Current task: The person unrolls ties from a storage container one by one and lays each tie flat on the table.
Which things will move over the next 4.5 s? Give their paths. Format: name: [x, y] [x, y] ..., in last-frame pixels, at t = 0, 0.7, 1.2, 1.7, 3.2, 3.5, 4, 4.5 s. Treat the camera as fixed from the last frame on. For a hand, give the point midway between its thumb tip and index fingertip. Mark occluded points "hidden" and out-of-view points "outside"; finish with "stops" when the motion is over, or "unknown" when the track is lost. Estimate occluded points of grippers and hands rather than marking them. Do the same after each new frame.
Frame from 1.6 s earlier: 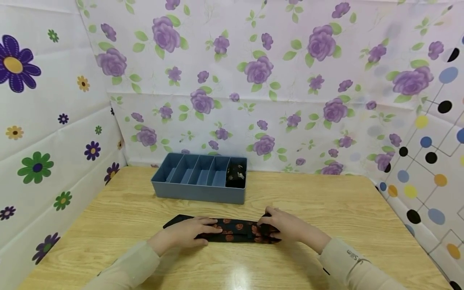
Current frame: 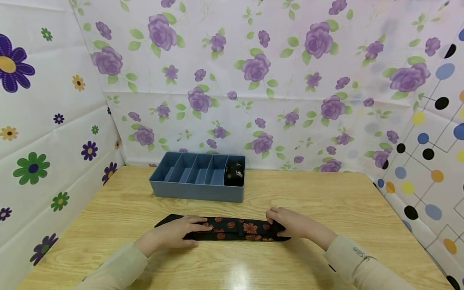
black tie with red flowers: [223, 228] [225, 228] [231, 228] [223, 225] [219, 224] [216, 224] [211, 223] [207, 223]

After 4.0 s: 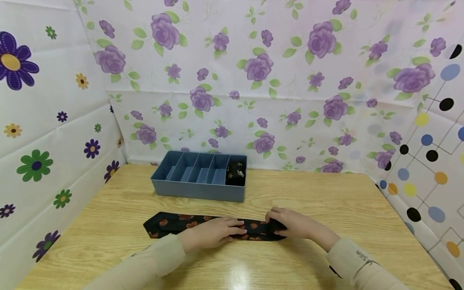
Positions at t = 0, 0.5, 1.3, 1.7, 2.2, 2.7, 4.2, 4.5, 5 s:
black tie with red flowers: [212, 222] [208, 222] [234, 228] [231, 227] [229, 227] [234, 227] [205, 223] stops
left hand: [238, 233] [233, 233] [224, 231] [218, 230] [219, 232] [225, 230] [242, 235] unknown
right hand: [267, 226] [264, 228] [268, 230] [266, 231] [267, 232] [268, 231] [270, 231] [273, 231] [278, 232]

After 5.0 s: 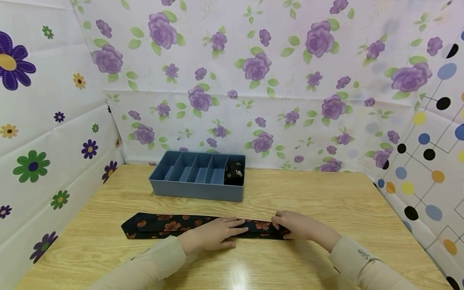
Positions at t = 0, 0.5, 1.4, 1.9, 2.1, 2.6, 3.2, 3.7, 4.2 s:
right hand: [277, 231] [280, 233] [287, 233] [291, 233] [292, 233] [295, 233] [299, 233] [301, 234] [306, 234]

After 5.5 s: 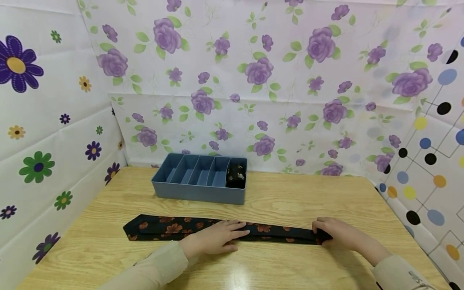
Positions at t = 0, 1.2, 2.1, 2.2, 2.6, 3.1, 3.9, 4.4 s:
black tie with red flowers: [252, 231] [253, 232] [222, 225] [222, 226] [231, 226] [233, 229] [238, 229] [241, 229]
right hand: [312, 238] [321, 240] [324, 240] [324, 240] [324, 240] [326, 239] [338, 237] [343, 238]

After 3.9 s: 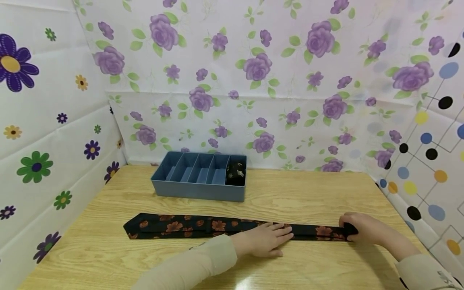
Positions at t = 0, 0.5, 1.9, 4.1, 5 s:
black tie with red flowers: [238, 226] [241, 226] [248, 226] [252, 225] [256, 229]
right hand: [338, 234] [343, 234] [362, 232] [353, 233] [321, 214]

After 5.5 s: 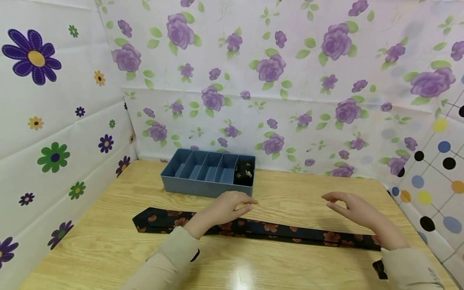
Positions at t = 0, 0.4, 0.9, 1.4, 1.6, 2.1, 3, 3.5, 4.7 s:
left hand: [252, 205] [237, 185] [224, 173] [222, 169] [220, 167] stops
right hand: [318, 200] [301, 197] [274, 188] [256, 178] [251, 174] [243, 172] [238, 173] stops

